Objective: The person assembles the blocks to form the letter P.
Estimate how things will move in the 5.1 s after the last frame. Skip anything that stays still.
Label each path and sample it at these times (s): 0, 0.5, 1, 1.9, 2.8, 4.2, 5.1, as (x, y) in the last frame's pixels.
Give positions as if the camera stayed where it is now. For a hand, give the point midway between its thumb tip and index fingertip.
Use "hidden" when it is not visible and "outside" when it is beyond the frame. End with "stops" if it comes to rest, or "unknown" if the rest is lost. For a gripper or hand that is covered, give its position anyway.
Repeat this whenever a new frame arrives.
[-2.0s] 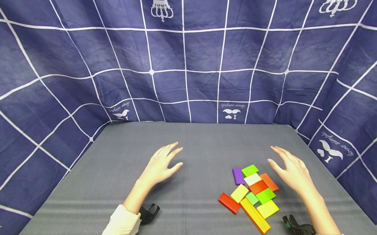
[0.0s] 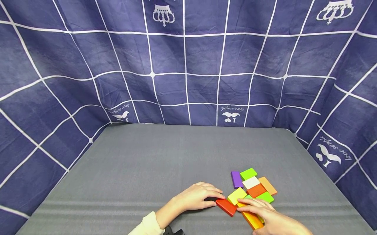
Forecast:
red block: (226, 206) (219, 205) (218, 204) (201, 194) (189, 177) (188, 172) (188, 173)
long yellow-orange block: (252, 219) (251, 217) (251, 217) (228, 219) (204, 214) (189, 194) (189, 194)
left hand: (220, 204) (217, 202) (222, 214) (202, 200) (189, 181) (188, 175) (188, 176)
right hand: (244, 226) (245, 222) (250, 226) (224, 230) (198, 222) (184, 200) (184, 199)

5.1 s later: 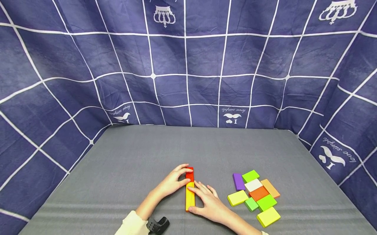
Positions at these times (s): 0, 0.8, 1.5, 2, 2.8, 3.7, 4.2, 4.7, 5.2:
purple block: (239, 181) (239, 181) (238, 182) (229, 179) (204, 176) (199, 157) (190, 159) stops
left hand: (189, 178) (190, 191) stops
right hand: (185, 201) (190, 196) (231, 187) (227, 185) (203, 186) (196, 165) (189, 167) (186, 170) (187, 170)

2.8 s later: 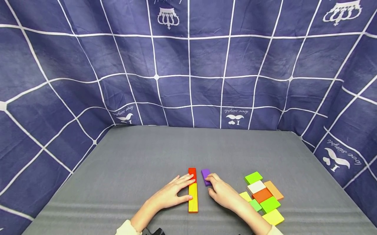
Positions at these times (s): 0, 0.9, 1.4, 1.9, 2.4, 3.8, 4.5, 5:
purple block: (207, 177) (202, 158) (193, 160) stops
right hand: (206, 187) (199, 166) (191, 168) (189, 171) (189, 171) (222, 188) (239, 205) (237, 204)

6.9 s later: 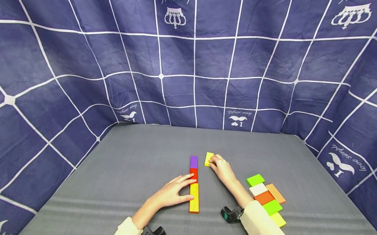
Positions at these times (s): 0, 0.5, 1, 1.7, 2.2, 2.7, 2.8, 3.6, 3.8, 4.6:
red block: (194, 176) (194, 176) (194, 176) (194, 176) (195, 176) (196, 176) (197, 177) (209, 179) stops
long yellow-orange block: (194, 198) (194, 198) (194, 198) (194, 198) (195, 198) (196, 198) (198, 198) (210, 203) stops
purple block: (194, 162) (194, 162) (194, 162) (194, 162) (195, 163) (196, 162) (197, 162) (208, 165) stops
pale yellow block: (209, 159) (203, 150) (194, 150) (195, 150) (195, 150) (196, 151) (197, 151) (208, 153) stops
right hand: (208, 166) (202, 155) (193, 158) (193, 159) (191, 161) (192, 162) (194, 161) (206, 164) stops

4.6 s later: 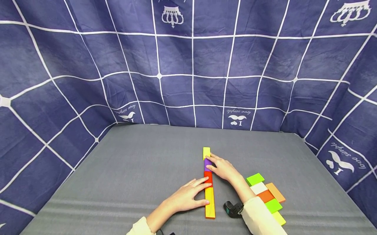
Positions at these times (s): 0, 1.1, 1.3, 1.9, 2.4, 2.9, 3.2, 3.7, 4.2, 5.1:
lime green block: (255, 179) (255, 179) (255, 179) (255, 179) (255, 179) (255, 179) (254, 179) (247, 177) (226, 177) (220, 158)
right hand: (205, 164) (205, 164) (205, 164) (212, 165) (231, 171) (248, 182) (253, 187) (244, 184) (223, 185) (220, 165)

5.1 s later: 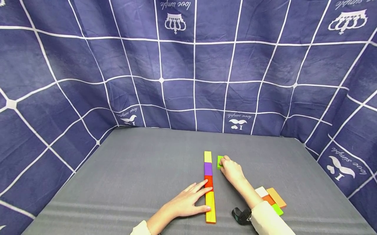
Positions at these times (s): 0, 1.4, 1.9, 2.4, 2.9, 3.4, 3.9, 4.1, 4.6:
lime green block: (221, 162) (215, 145) (208, 146) stops
right hand: (220, 169) (214, 152) (206, 154) (206, 155) (206, 158) (212, 154) (238, 170) (247, 180) (257, 198)

